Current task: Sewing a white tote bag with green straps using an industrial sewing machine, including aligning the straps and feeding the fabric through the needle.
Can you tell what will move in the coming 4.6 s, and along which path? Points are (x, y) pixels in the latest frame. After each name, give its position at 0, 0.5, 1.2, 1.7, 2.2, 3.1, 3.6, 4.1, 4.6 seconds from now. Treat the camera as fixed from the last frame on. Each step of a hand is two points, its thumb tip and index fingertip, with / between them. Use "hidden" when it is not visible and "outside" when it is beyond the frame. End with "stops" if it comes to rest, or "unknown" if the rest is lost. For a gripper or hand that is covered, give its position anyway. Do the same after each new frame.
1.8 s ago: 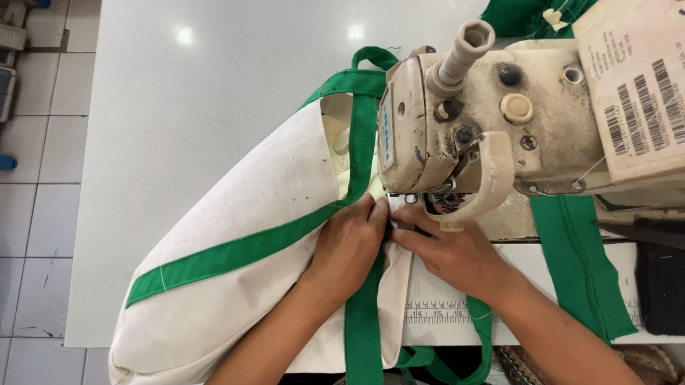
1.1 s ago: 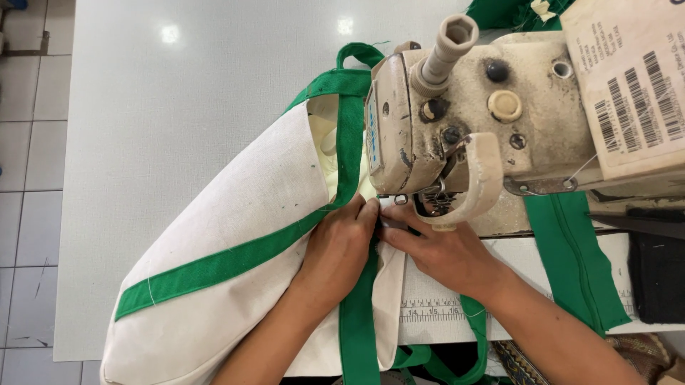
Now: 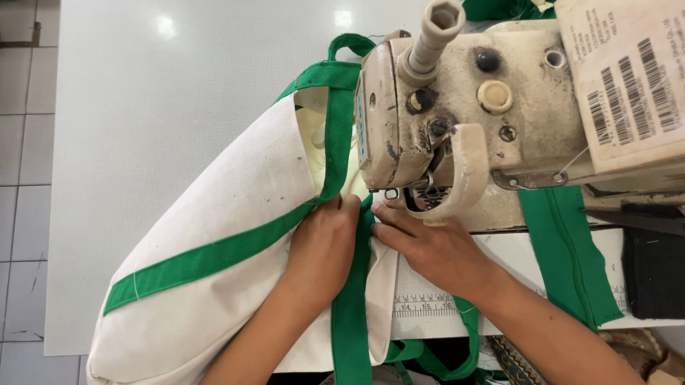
white tote bag with green straps: (241, 235) (240, 231) (238, 235) (239, 221) (246, 230) (244, 286) (244, 285) (245, 280) (247, 279)
left hand: (339, 218)/(348, 214) (356, 204)/(356, 199) (353, 211)/(369, 197) (347, 201)/(359, 190) (346, 196)/(347, 195) (380, 314)/(354, 275) (364, 319)/(346, 324) (382, 314)/(357, 321) (363, 323)/(365, 328)
right hand: (393, 227)/(376, 232) (390, 230)/(368, 230) (386, 229)/(364, 224) (380, 216)/(367, 215) (393, 220)/(377, 217) (416, 323)/(389, 318) (416, 270)/(378, 275) (383, 259)/(384, 262) (383, 288)/(374, 281)

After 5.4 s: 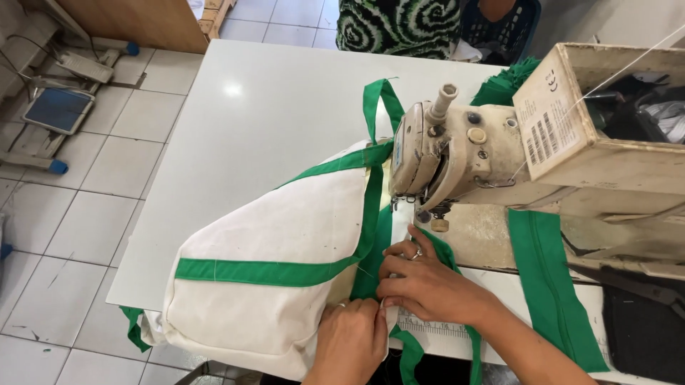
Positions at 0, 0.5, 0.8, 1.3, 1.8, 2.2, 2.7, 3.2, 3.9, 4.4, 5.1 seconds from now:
white tote bag with green straps: (287, 257) (287, 259) (287, 254) (289, 255) (289, 253) (300, 258) (300, 261) stops
left hand: (381, 313)/(373, 325) (362, 300)/(374, 272) (362, 322)/(383, 295) (372, 319)/(391, 304) (370, 313)/(379, 309) (384, 339)/(386, 331) (405, 335)/(390, 334) (381, 347)/(384, 341) (399, 343)/(392, 350) (388, 341)/(387, 355) (385, 363)/(394, 350)
right hand: (382, 298)/(387, 300) (401, 300)/(393, 312) (409, 303)/(393, 308) (416, 310)/(396, 313) (391, 350)/(394, 326) (437, 344)/(405, 324) (422, 347)/(407, 328) (404, 312)/(407, 317) (402, 318)/(402, 313) (397, 300)/(401, 310) (399, 319)/(390, 312)

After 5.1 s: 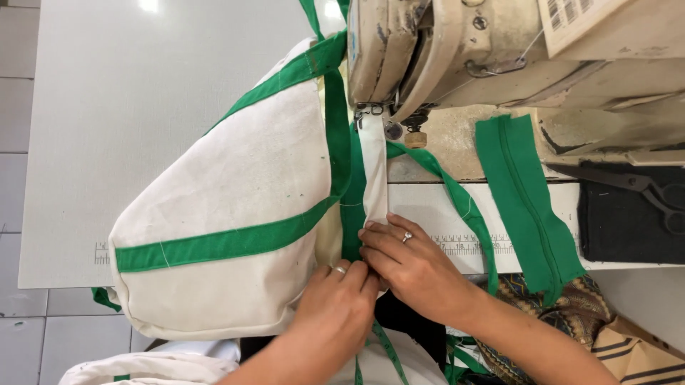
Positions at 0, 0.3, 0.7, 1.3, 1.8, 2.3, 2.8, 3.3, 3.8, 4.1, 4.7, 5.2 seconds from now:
white tote bag with green straps: (248, 214) (244, 197) (251, 193) (254, 183) (251, 189) (248, 188) (247, 183) (244, 184) (243, 182) (237, 181) (240, 174) (241, 171)
green zipper fabric strip: (524, 201) (524, 201) (524, 201) (524, 201) (524, 201) (519, 187) (526, 195) stops
left hand: (363, 300)/(371, 286) (349, 212)/(349, 187) (373, 202)/(376, 204) (387, 178)/(367, 186) (368, 212)/(363, 183) (366, 214)/(365, 179) (366, 214)/(366, 167) (361, 217)/(364, 166) (363, 215)/(365, 160) (360, 217)/(363, 165) (354, 210)/(360, 158) (357, 208)/(360, 159)
right hand: (374, 256)/(363, 251) (374, 264)/(367, 262) (376, 258)/(371, 260) (372, 262)/(368, 258) (367, 264)/(364, 259) (484, 198)/(481, 167) (374, 176)/(370, 135) (369, 176)/(365, 139) (370, 177)/(366, 137) (370, 182)/(363, 138) (362, 176)/(369, 137) (365, 175)/(366, 132)

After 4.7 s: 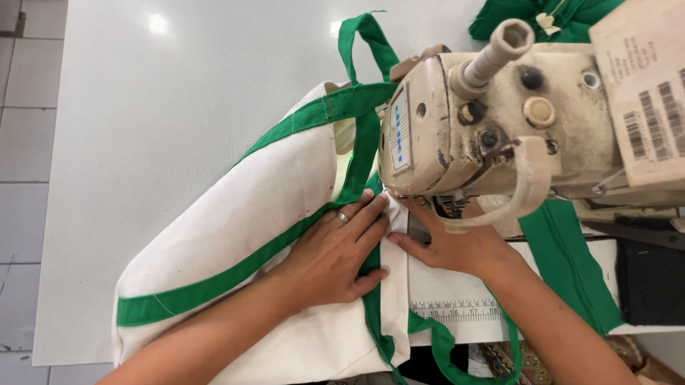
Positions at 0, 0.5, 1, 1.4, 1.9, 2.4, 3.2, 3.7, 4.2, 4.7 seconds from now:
white tote bag with green straps: (263, 237) (265, 236) (267, 232) (268, 233) (267, 233) (269, 230) (276, 225) (272, 224) (274, 219) (275, 214)
left hand: (382, 274)/(389, 220) (386, 273)/(388, 220) (391, 267)/(392, 213) (384, 269)/(391, 217) (383, 267)/(391, 215) (387, 263)/(388, 212) (391, 265)/(392, 217) (389, 260)/(389, 211) (388, 256)/(387, 209) (388, 253)/(389, 213)
right hand: (390, 237)/(395, 193) (393, 235)/(394, 192) (392, 230)/(403, 187) (389, 225)/(408, 203) (392, 222)/(412, 200) (392, 256)/(389, 218) (395, 255)/(390, 217) (390, 251)/(387, 212) (391, 241)/(389, 201) (397, 243)/(390, 205)

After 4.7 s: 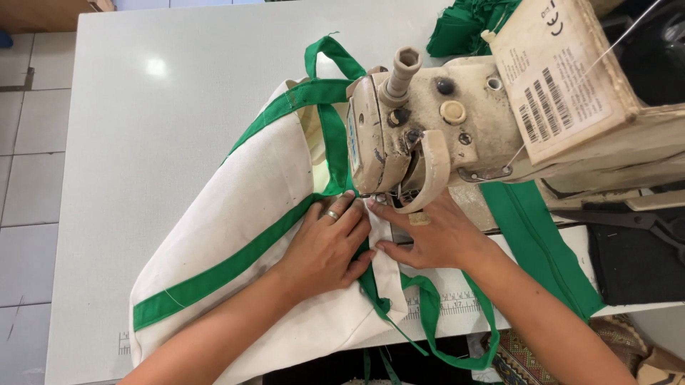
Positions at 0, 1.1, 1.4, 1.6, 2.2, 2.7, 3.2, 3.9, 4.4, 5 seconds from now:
white tote bag with green straps: (263, 227) (265, 208) (263, 226) (263, 253) (265, 248) (264, 240) (264, 242) (265, 258) (269, 252) (266, 251)
left hand: (370, 255)/(367, 218) (370, 237)/(369, 204) (330, 236)/(300, 187) (342, 334)/(351, 289) (357, 284)/(369, 264) (359, 293)/(372, 287) (364, 300)/(362, 285) (395, 384)/(372, 355) (342, 287)/(349, 299) (334, 312)/(352, 313)
right hand: (375, 244)/(367, 210) (375, 229)/(386, 192) (386, 254)/(372, 241) (396, 258)/(382, 248) (397, 269)/(391, 272) (395, 267)/(377, 278) (392, 304)/(383, 287) (410, 330)/(389, 321) (413, 331)/(398, 321) (409, 325)/(401, 322)

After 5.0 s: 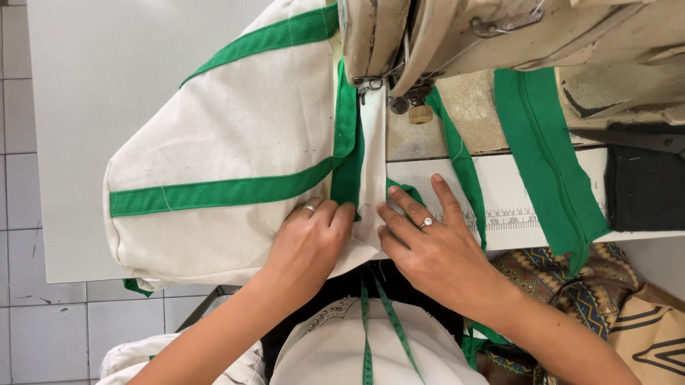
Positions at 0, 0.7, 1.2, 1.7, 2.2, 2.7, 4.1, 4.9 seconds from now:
white tote bag with green straps: (248, 158) (242, 160) (230, 155) (229, 167) (231, 170) (230, 164) (238, 155) (236, 157)
left hand: (322, 227)/(340, 228) (361, 230)/(358, 225) (376, 222)/(354, 212) (366, 236)/(352, 229) (369, 231)/(352, 238) (376, 232)/(357, 215) (369, 226)/(354, 235) (366, 264)/(356, 246)
right hand: (397, 239)/(389, 237) (406, 194)/(368, 184) (366, 195)/(356, 196) (365, 210)/(363, 214) (365, 208)/(371, 211) (359, 217)/(365, 219) (363, 206)/(367, 210) (393, 247)/(366, 234)

